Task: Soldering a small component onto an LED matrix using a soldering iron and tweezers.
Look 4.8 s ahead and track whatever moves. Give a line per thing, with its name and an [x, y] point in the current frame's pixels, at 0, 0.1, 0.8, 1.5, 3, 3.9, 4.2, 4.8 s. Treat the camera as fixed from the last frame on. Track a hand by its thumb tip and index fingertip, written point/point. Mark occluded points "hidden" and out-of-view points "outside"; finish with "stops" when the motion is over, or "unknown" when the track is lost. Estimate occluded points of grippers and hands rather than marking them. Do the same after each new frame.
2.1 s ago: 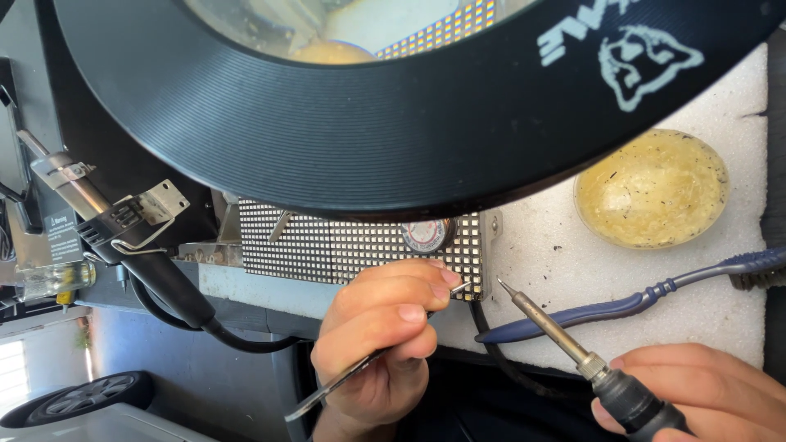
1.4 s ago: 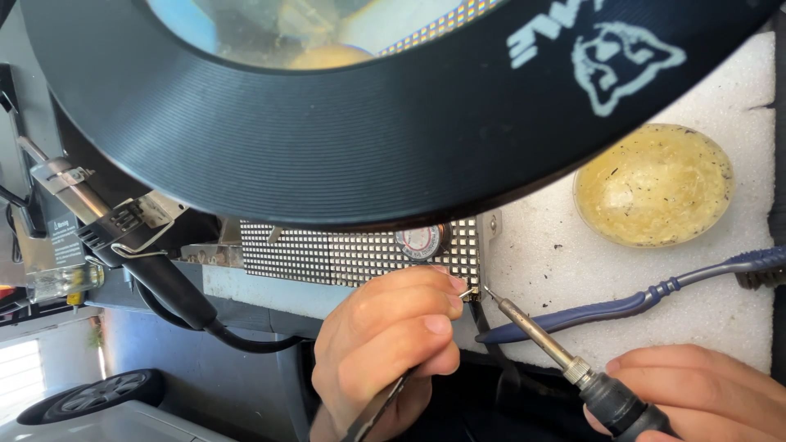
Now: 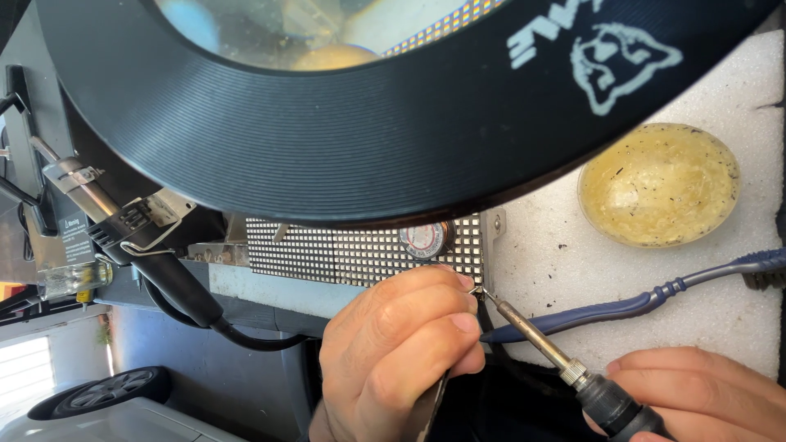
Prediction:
black curved tweezers: [442, 386] [441, 384] [441, 384] [443, 386] [421, 373] stops
right hand: outside/[596, 415] outside/[595, 414] outside/[595, 411] outside/[597, 412] [645, 440]/[601, 411] outside/[604, 411] outside/[593, 409] [625, 439]/[593, 414]

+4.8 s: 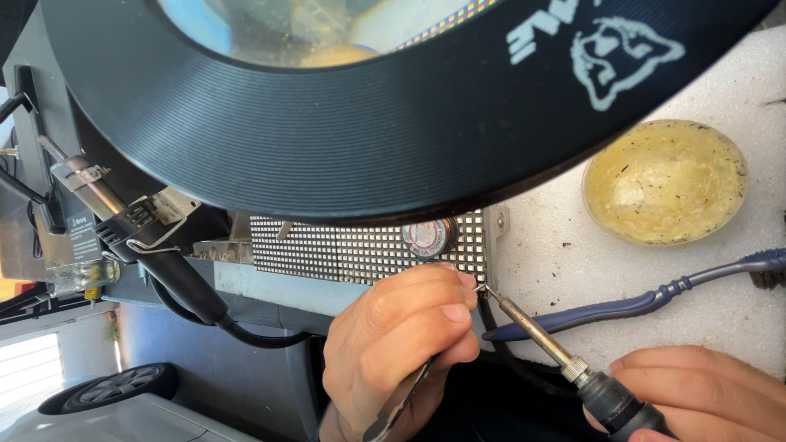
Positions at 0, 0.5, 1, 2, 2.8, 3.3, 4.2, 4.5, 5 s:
soldering iron with black handle: [575, 370] [582, 368] [577, 371] [586, 370] [593, 368] stops
black curved tweezers: [424, 370] [427, 371] [427, 370] [427, 374] [424, 374] [408, 370] [395, 363] [397, 362] [381, 348]
left hand: [465, 339]/[454, 317] [467, 340]/[458, 315] [468, 340]/[456, 316] [469, 345]/[458, 321] [463, 346]/[455, 319] [453, 349]/[442, 315] [442, 343]/[434, 314] [446, 340]/[437, 313] [430, 334]/[419, 308]
right hand: [631, 441]/[598, 416] outside/[596, 410] outside/[601, 416] outside/[607, 412] [659, 439]/[615, 416] outside/[615, 417] outside/[629, 422] outside/[627, 425] outside/[625, 421]

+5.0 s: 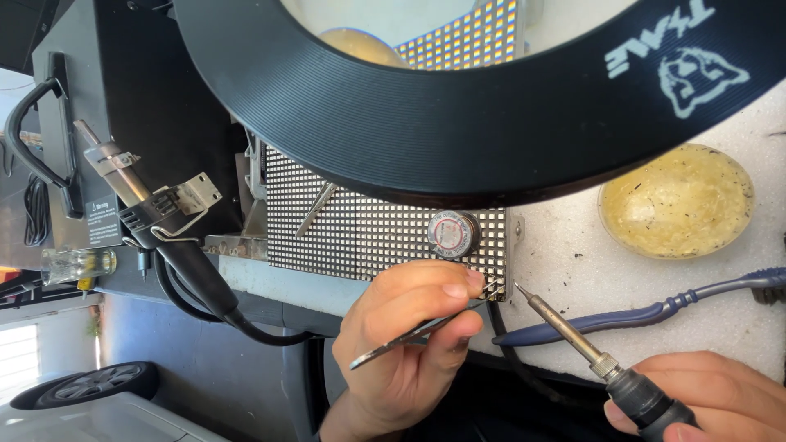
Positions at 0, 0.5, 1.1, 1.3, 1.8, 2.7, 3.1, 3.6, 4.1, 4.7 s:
black curved tweezers: [420, 330] [412, 320] [409, 315] [409, 314] [418, 318] stops
left hand: [466, 319]/[456, 295] [461, 310]/[451, 289] [450, 308]/[447, 289] [451, 308]/[449, 291] [471, 308]/[458, 290] stops
right hand: outside/[632, 419] outside/[619, 425] outside/[615, 425] outside/[615, 419] outside/[633, 419] outside/[636, 424] outside/[627, 419] outside/[625, 418] outside/[635, 419] outside/[640, 420]

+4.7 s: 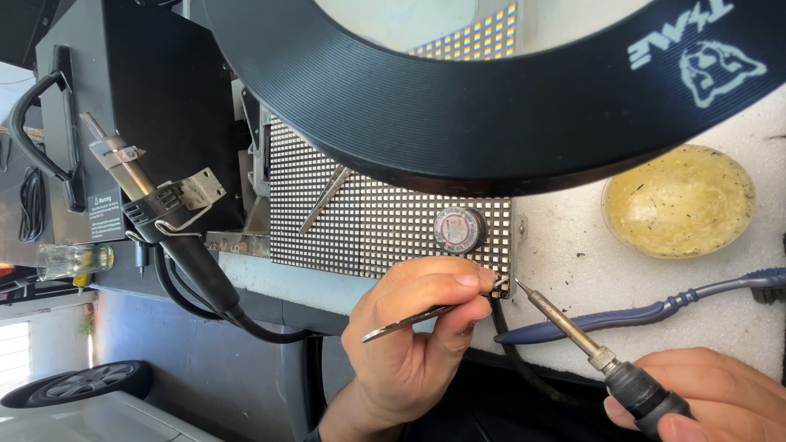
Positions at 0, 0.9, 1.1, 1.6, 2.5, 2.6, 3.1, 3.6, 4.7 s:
left hand: [479, 306]/[468, 286] [453, 304]/[450, 288] [458, 303]/[453, 286] [482, 305]/[473, 286] [478, 306]/[473, 291] [477, 307]/[474, 291] [474, 306]/[466, 288] [477, 301]/[472, 286] [481, 302]/[478, 287]
right hand: [679, 439]/[644, 415] outside/[652, 421] outside/[652, 420] outside/[645, 417] outside/[641, 421] outside/[640, 421] outside/[647, 418] [684, 438]/[640, 410] outside/[641, 408]

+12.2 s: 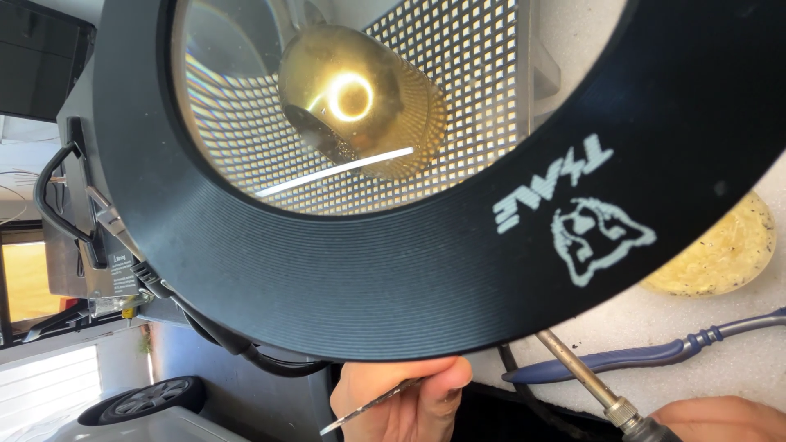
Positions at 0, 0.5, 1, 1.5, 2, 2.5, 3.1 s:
soldering iron with black handle: hidden [621, 413] [630, 411] [687, 387] [688, 367] [613, 387] [626, 378]
black curved tweezers: hidden [386, 381] [377, 392] [343, 381] [325, 398] [320, 398] [320, 404]

